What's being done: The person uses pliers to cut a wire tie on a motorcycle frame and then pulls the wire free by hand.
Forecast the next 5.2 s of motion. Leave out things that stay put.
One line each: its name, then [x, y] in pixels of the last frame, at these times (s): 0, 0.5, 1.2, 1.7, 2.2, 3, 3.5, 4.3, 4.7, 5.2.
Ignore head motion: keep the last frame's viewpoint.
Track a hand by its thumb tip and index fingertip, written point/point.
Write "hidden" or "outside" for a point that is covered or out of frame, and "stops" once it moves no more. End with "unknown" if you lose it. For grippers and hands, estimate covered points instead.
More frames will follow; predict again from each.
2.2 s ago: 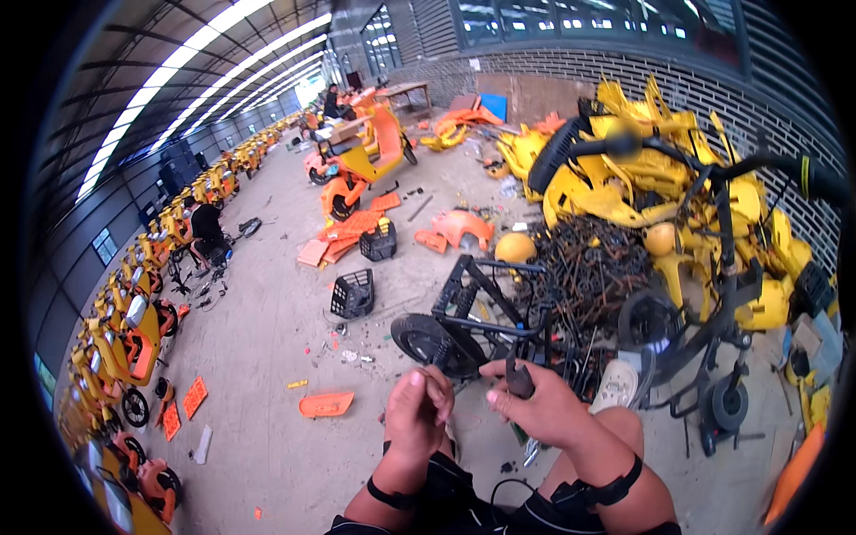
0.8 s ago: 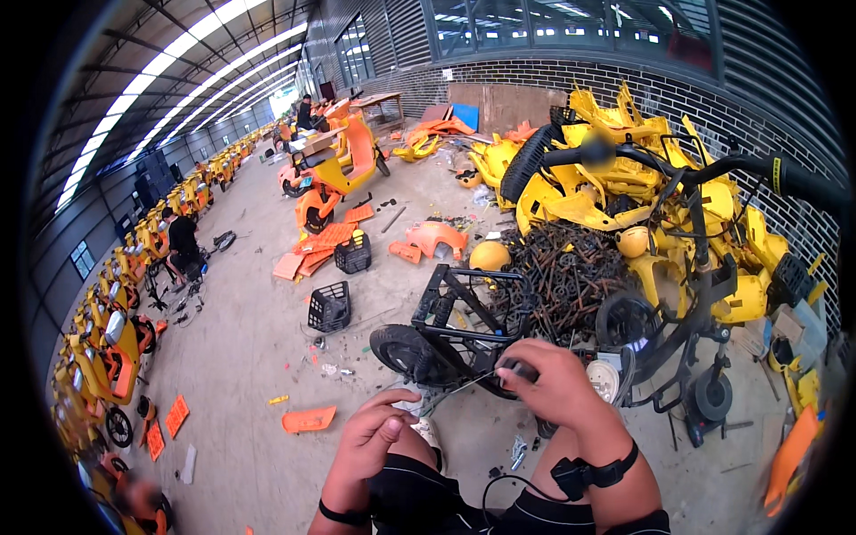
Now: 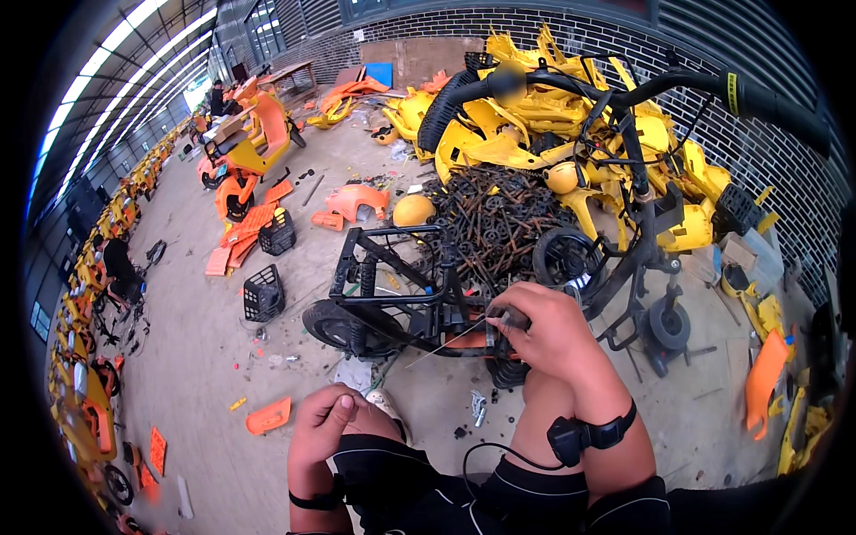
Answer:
pliers with green and yellow handles: [518, 322] [527, 318] [522, 315] [504, 318] [494, 314] [493, 304] [489, 306] [494, 319] [495, 312] [504, 306]
thin metal wire: [435, 350] [420, 354] [430, 350] [426, 352] [429, 350] [438, 355] [432, 353] [455, 352] [463, 337] [439, 326]
left hand: [349, 398]/[362, 404] [334, 396]/[344, 402] [386, 393]/[380, 383] [387, 385]/[379, 382] [404, 388]/[389, 385] [417, 397]/[426, 399] [415, 391]/[405, 390] [450, 380]/[455, 372] [463, 373]/[467, 355] [419, 373]/[431, 374]
right hand: [501, 324]/[500, 308] [493, 324]/[504, 309] [480, 325]/[492, 315] [467, 328]/[483, 316] [457, 322]/[465, 322] [456, 312]/[467, 316] [453, 317]/[462, 320] [456, 324]/[465, 320] [458, 315]/[465, 312] [466, 294]/[467, 299]

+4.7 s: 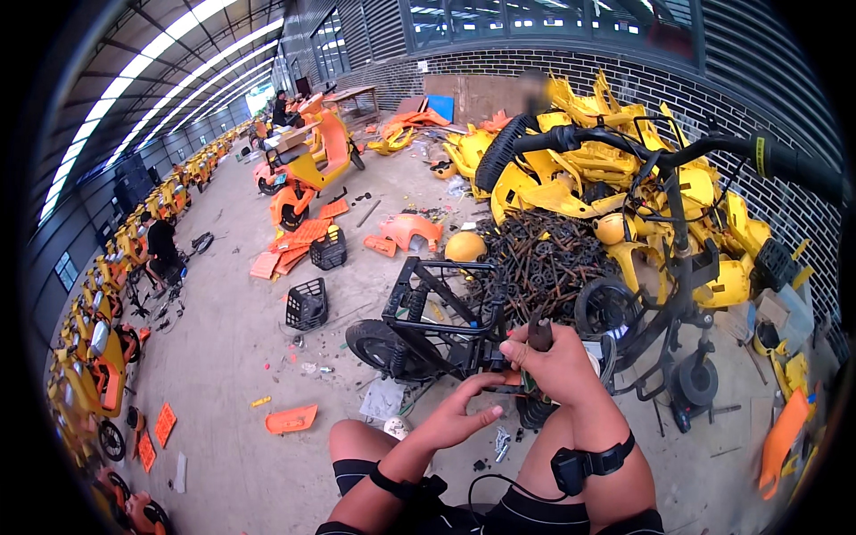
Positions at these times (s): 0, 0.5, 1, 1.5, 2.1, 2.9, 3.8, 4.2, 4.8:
pliers with green and yellow handles: [538, 348] [546, 344] [514, 361] [474, 378] [479, 376] [482, 373] [497, 366] stops
thin metal wire: [506, 368] [485, 356] [417, 344] [437, 376] [442, 383] [455, 413] [480, 394] [469, 390] [471, 397]
left hand: [500, 401]/[505, 386] [459, 396]/[469, 399] [415, 375]/[428, 366] [434, 382]/[449, 380] [455, 391]/[449, 385] [453, 406]/[460, 407] [467, 407]/[485, 402] [474, 412]/[473, 404] [468, 417]/[483, 415]
right hand: [505, 346]/[511, 345] [514, 329]/[514, 334] [486, 335]/[480, 357] [442, 375]/[437, 361] [446, 379]/[448, 378] [450, 381]/[451, 376] [465, 372]/[467, 371] [472, 367]/[476, 367] [469, 373]/[471, 368]

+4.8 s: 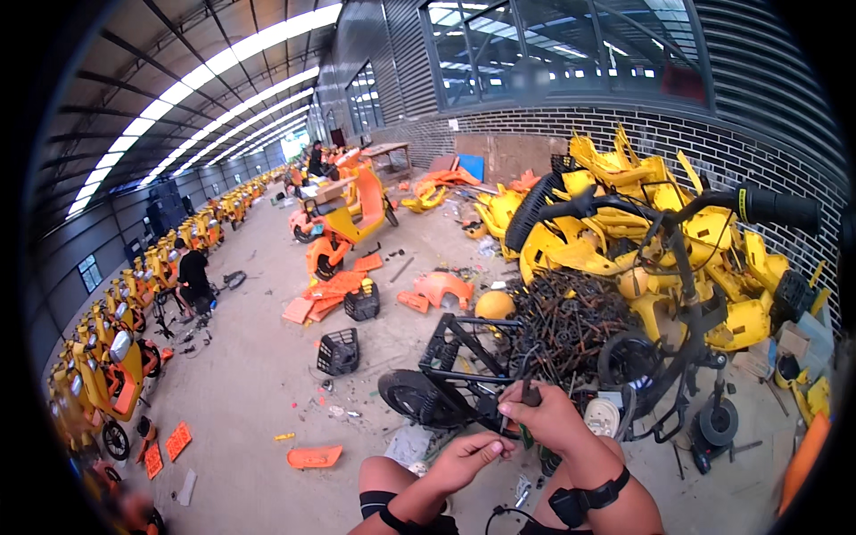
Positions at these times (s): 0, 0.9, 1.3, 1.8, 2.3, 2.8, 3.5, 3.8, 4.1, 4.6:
pliers with green and yellow handles: [531, 401] [510, 405] [499, 403] [502, 403] [505, 402] [515, 405] [529, 400] [531, 398] [525, 403] [532, 397]
thin metal wire: [503, 429] [489, 429] [473, 431] [476, 424] [484, 427] [490, 437] [501, 425] [502, 420] [488, 436] [495, 423]
left hand: [499, 447]/[512, 446] [498, 447]/[484, 444] [469, 442]/[483, 447] [481, 446]/[466, 446] [483, 440]/[489, 440] [485, 448]/[492, 449] [501, 440]/[491, 435] [501, 439]/[504, 434] [488, 444]/[495, 447] [490, 442]/[483, 437]
right hand: [503, 408]/[504, 404] [487, 411]/[490, 406] [472, 410]/[478, 406] [476, 409]/[483, 406] [478, 408]/[482, 406] [486, 410]/[487, 404] [499, 402]/[502, 399] [501, 399]/[505, 398] [497, 407]/[499, 408] [501, 401]/[506, 401]

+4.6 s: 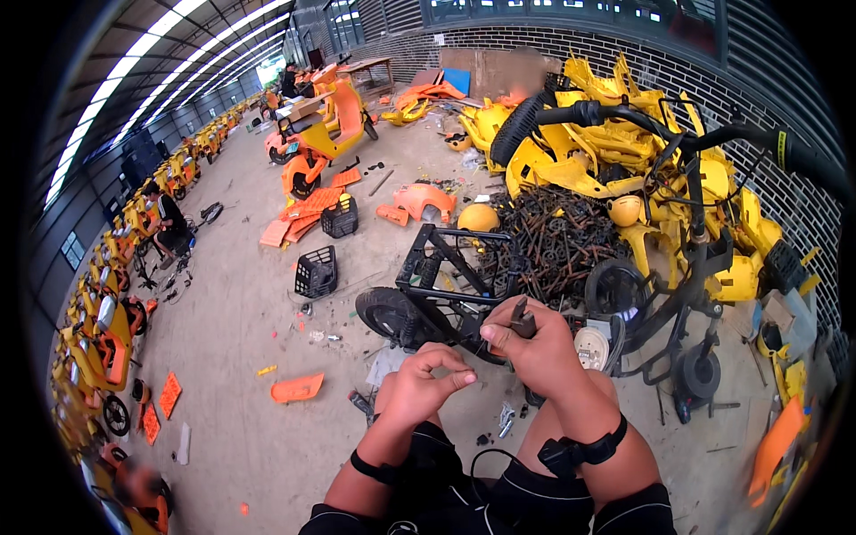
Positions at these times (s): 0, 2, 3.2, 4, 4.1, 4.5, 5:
pliers with green and yellow handles: [523, 330] [534, 335] [523, 325] [553, 335] [556, 331] [549, 335] [528, 329]
thin metal wire: [479, 358] [495, 357] [488, 358] [508, 367] [510, 362] [504, 368] [489, 356]
left hand: [473, 381]/[465, 374] [491, 382]/[498, 376] [478, 382]/[488, 376] [500, 393]/[498, 388] [502, 395]/[498, 389] [500, 395]/[489, 392] [485, 383]/[469, 380]
right hand: [487, 333]/[492, 334] [502, 333]/[507, 329] [494, 325]/[500, 325] [522, 333]/[528, 332] [523, 334]/[528, 333] [516, 339]/[520, 336] [496, 329]/[502, 326]

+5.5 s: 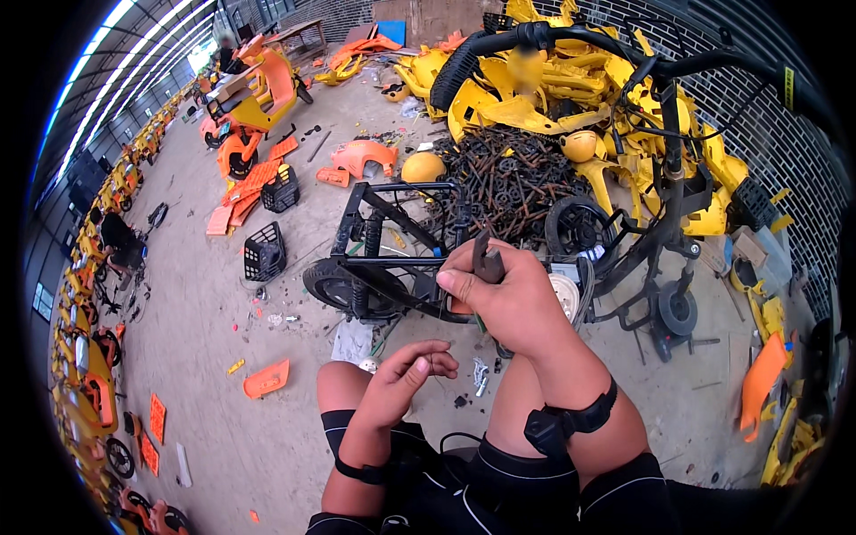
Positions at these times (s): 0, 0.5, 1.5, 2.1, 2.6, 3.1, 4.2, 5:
pliers with green and yellow handles: [488, 273] [489, 285] [484, 289] [495, 289] [498, 280] [484, 284] stops
left hand: [428, 363]/[446, 345] [440, 375]/[449, 374] [441, 370]/[448, 366] [450, 376]/[450, 373] [457, 368]/[443, 368] [456, 362]/[456, 358] [449, 366]/[441, 366] [388, 324]/[379, 311]

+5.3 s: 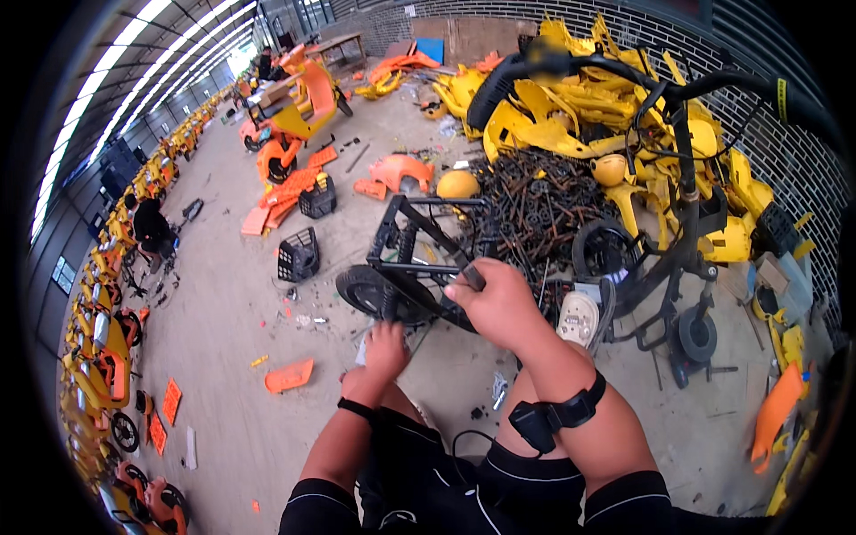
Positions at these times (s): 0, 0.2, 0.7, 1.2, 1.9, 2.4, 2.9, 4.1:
pliers with green and yellow handles: [476, 281] [467, 280] [507, 275] [550, 251] [500, 286] [434, 332] [432, 336] [429, 326]
thin metal wire: hidden hidden [466, 303] [450, 275] [400, 283] [379, 285] [397, 304] [394, 301]
left hand: [402, 352]/[396, 336] [403, 336]/[408, 309] [454, 357]/[457, 361] [381, 303]/[388, 299] [358, 284]/[368, 283] [343, 289]/[349, 284] [391, 314]/[386, 309] [392, 317]/[387, 308]
right hand: [446, 294]/[459, 291] [440, 290]/[451, 291] [478, 245]/[480, 251] [547, 217]/[542, 223] [485, 330]/[449, 287] [438, 364]/[419, 342] [439, 370]/[419, 334] [435, 356]/[424, 312]

